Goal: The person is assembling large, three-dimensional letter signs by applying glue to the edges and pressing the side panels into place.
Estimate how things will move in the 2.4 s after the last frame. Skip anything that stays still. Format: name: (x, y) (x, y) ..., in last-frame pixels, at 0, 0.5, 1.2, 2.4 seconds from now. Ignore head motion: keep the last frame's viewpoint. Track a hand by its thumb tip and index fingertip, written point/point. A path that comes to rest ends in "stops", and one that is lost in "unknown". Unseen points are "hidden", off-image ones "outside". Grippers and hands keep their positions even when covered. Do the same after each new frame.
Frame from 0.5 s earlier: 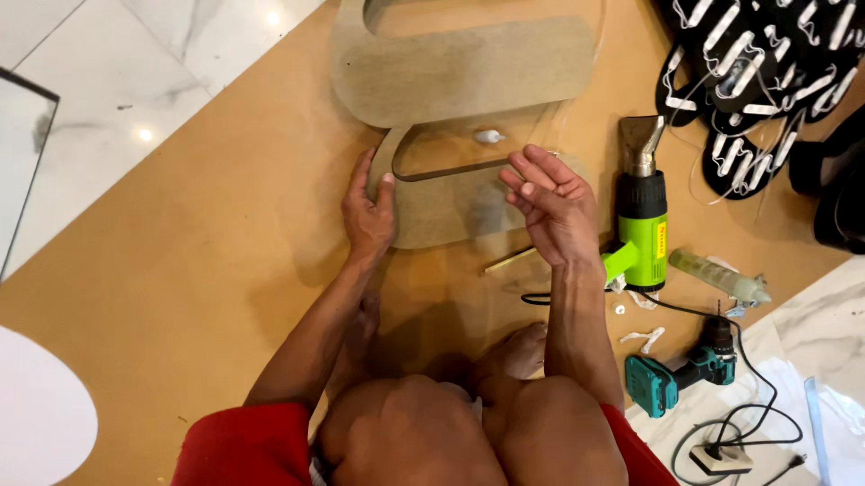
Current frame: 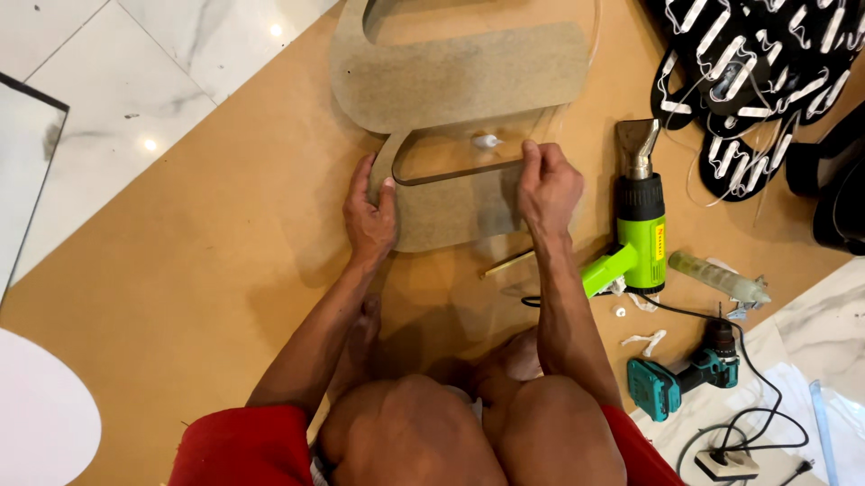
small white glue bottle: (487, 140) (488, 142) (456, 183) (464, 166)
right hand: (532, 141)/(526, 150) (472, 152)/(476, 133) (449, 200)/(459, 180) (468, 170)/(470, 160)

